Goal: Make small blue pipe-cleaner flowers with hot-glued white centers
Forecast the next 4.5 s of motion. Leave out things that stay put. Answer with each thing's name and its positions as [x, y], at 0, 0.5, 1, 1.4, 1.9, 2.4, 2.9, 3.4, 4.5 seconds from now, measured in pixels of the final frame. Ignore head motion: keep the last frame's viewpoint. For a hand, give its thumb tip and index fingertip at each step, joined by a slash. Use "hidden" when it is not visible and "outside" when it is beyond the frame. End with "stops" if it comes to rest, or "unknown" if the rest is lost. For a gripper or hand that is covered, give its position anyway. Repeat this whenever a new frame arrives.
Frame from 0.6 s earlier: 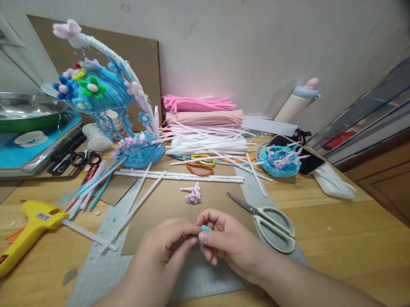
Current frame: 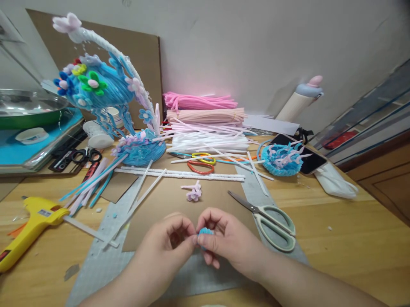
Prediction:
blue pipe cleaner piece: [205, 233] [210, 219] [194, 227] [192, 231] [193, 232] [195, 244] [197, 248] [198, 249] [201, 250]
left hand: [200, 235]/[195, 242] [202, 238]/[196, 241] [195, 223]/[189, 221] [204, 233]/[198, 237] [205, 232]/[199, 240] [198, 242]/[199, 252] [194, 248]/[197, 258] [193, 251]/[197, 260] [186, 248]/[201, 259]
right hand: [194, 240]/[200, 231] [204, 229]/[210, 212] [196, 243]/[199, 240] [203, 230]/[205, 245] [209, 216]/[206, 225] [215, 221]/[219, 228] [215, 224]/[219, 230] [215, 223]/[221, 230] [203, 261]/[199, 249]

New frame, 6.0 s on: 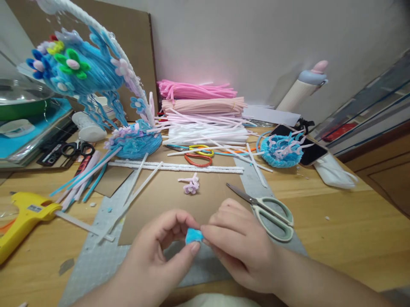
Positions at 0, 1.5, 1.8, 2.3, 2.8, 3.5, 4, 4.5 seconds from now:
blue pipe cleaner piece: [194, 236] [200, 240] [203, 243] [200, 229] [200, 231] [199, 242] [201, 235] [204, 243]
left hand: [197, 239]/[196, 235] [200, 237]/[196, 243] [200, 241]/[196, 247] [202, 231]/[197, 237] [195, 239]/[204, 244] [202, 242]/[196, 247] [199, 230]/[192, 234] [188, 248]/[199, 250]
right hand: [211, 243]/[202, 246] [201, 239]/[203, 253] [203, 240]/[209, 246] [204, 237]/[204, 245] [201, 230]/[210, 245] [208, 248]/[214, 266] [209, 237]/[201, 236] [203, 238]/[216, 259]

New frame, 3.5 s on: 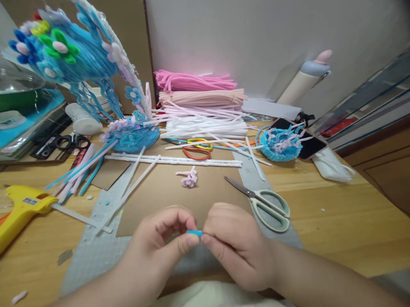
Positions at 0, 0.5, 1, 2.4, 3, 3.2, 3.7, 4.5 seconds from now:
blue pipe cleaner piece: [196, 233] [198, 226] [201, 233] [202, 232] [204, 242] [201, 244] [203, 240] [202, 239]
pale green scissors: [262, 203] [262, 203] [262, 203] [260, 202] [246, 266] [227, 260] [221, 267] [226, 266]
left hand: [199, 232]/[193, 238] [196, 221]/[189, 225] [186, 238]/[196, 240] [200, 235]/[191, 231] [182, 249]/[201, 259] [181, 251]/[200, 261] [176, 255]/[195, 263] [180, 248]/[196, 256]
right hand: [205, 238]/[211, 255] [206, 228]/[198, 227] [200, 229]/[213, 249] [269, 207]/[267, 202] outside/[234, 258] [216, 297]/[228, 262] [207, 287]/[231, 282] [218, 258]/[237, 274]

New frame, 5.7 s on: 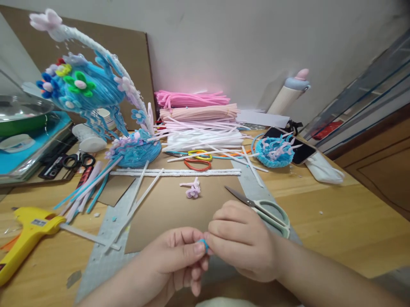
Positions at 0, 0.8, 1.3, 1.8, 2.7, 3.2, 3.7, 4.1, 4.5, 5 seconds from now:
blue pipe cleaner piece: [204, 245] [203, 231] [201, 232] [192, 247] [201, 243] [205, 242] [238, 299] [150, 207] [116, 195] [115, 194]
pale green scissors: [263, 211] [255, 207] [251, 206] [138, 173] stops
red and yellow scissors: [195, 160] [195, 160] [195, 160] [196, 158] [196, 155] [199, 162] [194, 178] [203, 159] [270, 203] [270, 202]
left hand: [212, 247]/[208, 258] [204, 234]/[200, 244] [199, 236]/[199, 241] [189, 255]/[192, 251] [198, 248]/[200, 251] [202, 246]/[203, 254] outside/[232, 303] [150, 213]/[149, 210] [111, 203]/[115, 204] [115, 200]/[114, 203]

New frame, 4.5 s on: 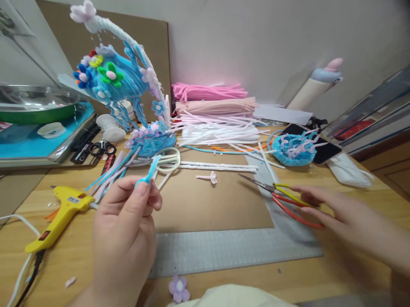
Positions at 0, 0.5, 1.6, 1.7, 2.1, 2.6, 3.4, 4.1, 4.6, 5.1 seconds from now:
blue pipe cleaner piece: [148, 177] [147, 176] [151, 183] [161, 186] [211, 207] [213, 216] [215, 214] [214, 220] [218, 226] [223, 232]
pale green scissors: [163, 162] [163, 162] [158, 153] [175, 146] [216, 150] [223, 152] stops
left hand: [144, 184]/[147, 186] [146, 182]/[146, 185] [150, 188]/[151, 190] [165, 189]/[164, 192] [207, 212]/[209, 209] [212, 218]/[220, 216] [211, 217]/[218, 215] [212, 221]/[213, 221] [219, 223]/[219, 230] [222, 233]/[226, 233]
right hand: [298, 205]/[286, 187] outside [170, 156]/[169, 150] [191, 153]/[187, 148] [224, 163]/[217, 160] [217, 220]/[223, 218] [217, 214]/[221, 222] [216, 221]/[216, 222] [223, 226]/[221, 223] [225, 231]/[221, 225]

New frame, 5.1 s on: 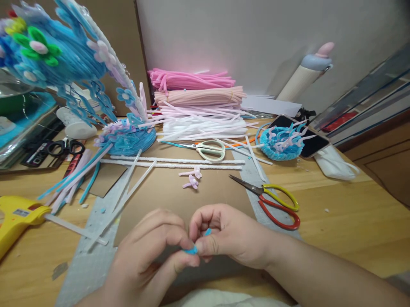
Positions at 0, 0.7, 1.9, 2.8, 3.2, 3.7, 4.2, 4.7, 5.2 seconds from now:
blue pipe cleaner piece: [193, 250] [184, 228] [185, 225] [185, 225] [186, 225] [189, 228] [190, 230] [190, 218] [190, 223]
left hand: [194, 249]/[196, 252] [190, 228]/[185, 219] [193, 224]/[186, 224] [195, 230]/[187, 222] [195, 230]/[186, 222] [196, 233]/[189, 226] [196, 237]/[194, 229] [190, 226]/[184, 226] [194, 228]/[190, 235]
right hand: [192, 253]/[194, 239] [199, 217]/[200, 205] [193, 235]/[194, 240] [194, 237]/[191, 241] [200, 229]/[196, 234] [196, 231]/[192, 229] [191, 222]/[199, 220] [190, 235]/[192, 226] [191, 233]/[193, 231]

